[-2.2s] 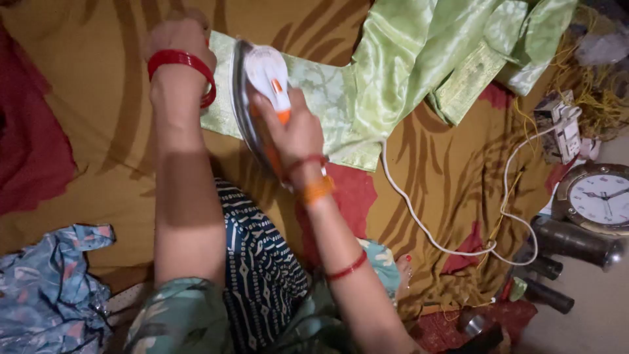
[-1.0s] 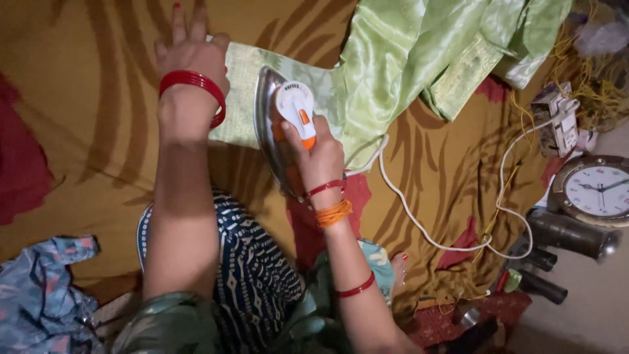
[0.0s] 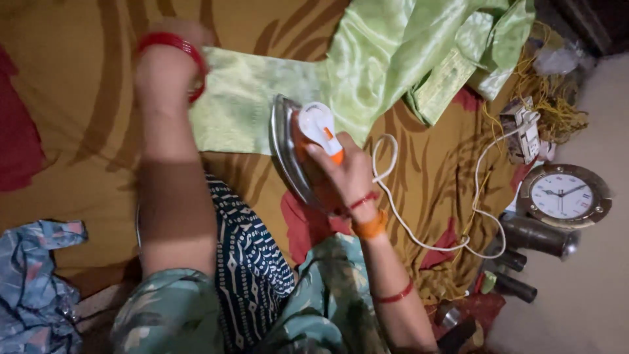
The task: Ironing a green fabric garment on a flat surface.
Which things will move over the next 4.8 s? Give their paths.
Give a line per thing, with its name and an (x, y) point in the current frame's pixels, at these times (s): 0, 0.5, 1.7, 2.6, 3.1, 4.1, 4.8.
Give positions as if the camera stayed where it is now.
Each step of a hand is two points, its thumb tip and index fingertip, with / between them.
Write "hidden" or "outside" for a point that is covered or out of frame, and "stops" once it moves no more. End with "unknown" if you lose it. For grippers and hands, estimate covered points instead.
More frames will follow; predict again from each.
orange and white electric iron: (313, 152) (310, 131) (302, 106) (287, 94) (273, 95) (267, 83) (293, 120)
left hand: (192, 61)/(188, 52) (248, 65)/(247, 46) (227, 55)/(231, 41) (220, 53)/(230, 34) (219, 48)/(228, 27) (206, 32)/(215, 10) (234, 53)/(237, 30)
right hand: (311, 150)/(327, 148) (308, 130)/(326, 133) (302, 101)/(321, 102) (283, 98)/(303, 86) (267, 101)/(289, 94) (261, 81)/(283, 80) (289, 119)/(308, 118)

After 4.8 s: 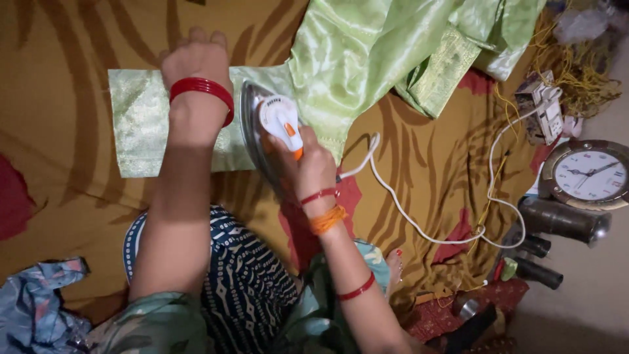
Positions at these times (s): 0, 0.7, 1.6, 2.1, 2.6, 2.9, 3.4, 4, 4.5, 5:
orange and white electric iron: (277, 138) (313, 177) (332, 170) (346, 143) (350, 141) (354, 143) (351, 146) (348, 173) (357, 139) (356, 168)
left hand: (212, 70)/(212, 46) (242, 79)/(234, 60) (234, 77)/(235, 55) (251, 85)/(240, 61) (260, 86)/(252, 68) (260, 94)/(255, 74) (257, 88)/(248, 76) (260, 90)/(251, 75) (264, 88)/(260, 77) (264, 89)/(255, 65)
right hand: (273, 139)/(294, 134) (321, 174)/(333, 179) (342, 164)/(355, 165) (350, 129)/(362, 131) (350, 133)/(365, 137) (352, 125)/(369, 128) (345, 144)/(362, 145) (340, 168)/(354, 172) (349, 121)/(364, 126) (345, 162)/(361, 166)

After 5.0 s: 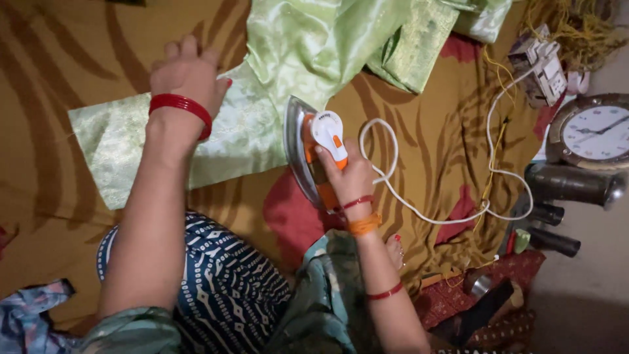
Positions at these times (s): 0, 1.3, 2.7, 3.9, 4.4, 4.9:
orange and white electric iron: (318, 153) (511, 107) (483, 129) stops
light green satin garment: (310, 47) (310, 47) (310, 47) (277, 33) (271, 38) (296, 66)
left hand: (225, 83)/(212, 59) (300, 147)/(300, 108) (301, 170)/(296, 124) (159, 177)/(173, 149) (240, 173)/(255, 139) (229, 183)/(238, 164)
right hand: (320, 148)/(339, 150) (493, 118)/(506, 115) (412, 179)/(413, 179) (347, 119)/(357, 87) (374, 106)/(365, 71) (364, 187)/(363, 178)

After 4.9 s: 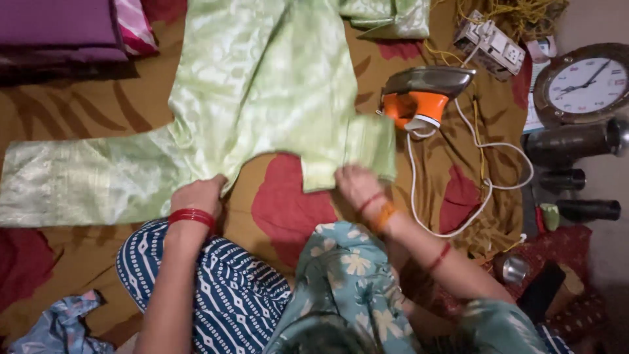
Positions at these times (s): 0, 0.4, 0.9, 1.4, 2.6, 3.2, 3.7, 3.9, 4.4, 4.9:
orange and white electric iron: (425, 98) (425, 98) (425, 98) (425, 98) (425, 98) (425, 98) (431, 74) (411, 88) (204, 130) (170, 100)
light green satin garment: (258, 93) (273, 112) (279, 121) (276, 113) (254, 101) (255, 93) stops
left hand: (217, 192)/(224, 177) (213, 106)/(206, 92) unknown
right hand: (345, 183)/(343, 175) (332, 135)/(332, 123) (348, 59)/(357, 57) (352, 42)/(363, 39) (342, 171)/(344, 158) (350, 174)/(366, 150) (420, 94)/(424, 99) (422, 82)/(427, 81) (235, 137)/(245, 121) (182, 96)/(210, 86)

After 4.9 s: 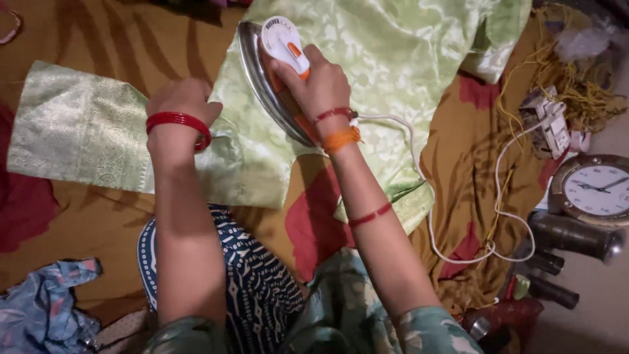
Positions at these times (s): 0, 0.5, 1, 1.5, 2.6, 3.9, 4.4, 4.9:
orange and white electric iron: (280, 81) (260, 107) (255, 103) (264, 92) (275, 65) (345, 106) (351, 71) (363, 98)
left hand: (218, 105)/(208, 101) (208, 92)/(211, 92) (199, 87)/(200, 83) (202, 84)/(210, 72) (222, 81)/(211, 64) (291, 115)/(278, 61) (295, 127)/(286, 70) (295, 126)/(288, 70)
right hand: (276, 68)/(305, 65) (257, 124)/(277, 100) (241, 101)/(269, 84) (252, 95)/(275, 83) (257, 57)/(287, 57) (326, 101)/(349, 109) (344, 45)/(366, 57) (353, 82)/(373, 95)

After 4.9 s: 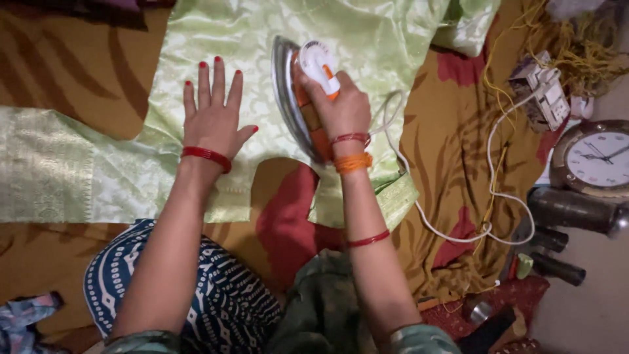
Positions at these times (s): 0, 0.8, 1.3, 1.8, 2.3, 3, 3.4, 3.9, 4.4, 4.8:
orange and white electric iron: (310, 98) (340, 110) (360, 61) (378, 106) (388, 88) (384, 73) (355, 120) (352, 94) (324, 129) (328, 74)
left hand: (255, 130)/(237, 70) (256, 129)/(241, 70) (258, 125)/(237, 64) (256, 127)/(227, 63) (253, 127)/(227, 63) (255, 124)/(228, 62) (253, 124)/(230, 62) (249, 124)/(229, 62) (230, 119)/(203, 60) (204, 112)/(183, 61)
right hand: (305, 78)/(332, 89) (337, 96)/(361, 101) (361, 41)/(385, 45) (378, 100)/(401, 99) (393, 73)/(409, 72) (387, 57)/(403, 59) (360, 112)/(376, 108) (352, 84)/(374, 85) (328, 128)/(351, 122) (329, 58)/(348, 56)

